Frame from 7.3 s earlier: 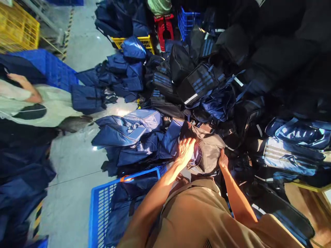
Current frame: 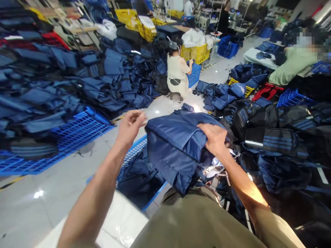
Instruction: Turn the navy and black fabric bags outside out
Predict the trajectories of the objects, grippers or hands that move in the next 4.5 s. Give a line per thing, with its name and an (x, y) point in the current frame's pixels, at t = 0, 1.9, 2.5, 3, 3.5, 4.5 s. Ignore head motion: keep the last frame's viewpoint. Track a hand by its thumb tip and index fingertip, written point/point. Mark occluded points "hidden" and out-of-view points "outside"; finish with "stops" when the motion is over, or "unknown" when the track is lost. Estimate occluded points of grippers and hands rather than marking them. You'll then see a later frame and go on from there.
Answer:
navy and black fabric bag: (178, 148) (241, 174) (250, 171) (246, 163) (260, 168) (254, 175)
left hand: (149, 117)/(147, 119) (238, 148)/(241, 147) (263, 165)/(258, 165) (260, 156)/(251, 162) (276, 159)/(276, 167) (252, 164)/(252, 166)
right hand: (202, 136)/(195, 129) (260, 166)/(259, 168) (270, 165)/(271, 166) (262, 164)/(262, 161) (261, 168)/(261, 167) outside

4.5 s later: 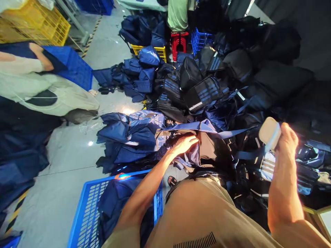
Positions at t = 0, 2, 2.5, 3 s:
navy and black fabric bag: (199, 152) (204, 146) (194, 156) (195, 152)
left hand: (195, 141)/(197, 141) (172, 162)/(180, 156) (175, 158)/(175, 157) (179, 163)/(177, 150)
right hand: (267, 134)/(257, 128) (238, 120)/(236, 121) unknown

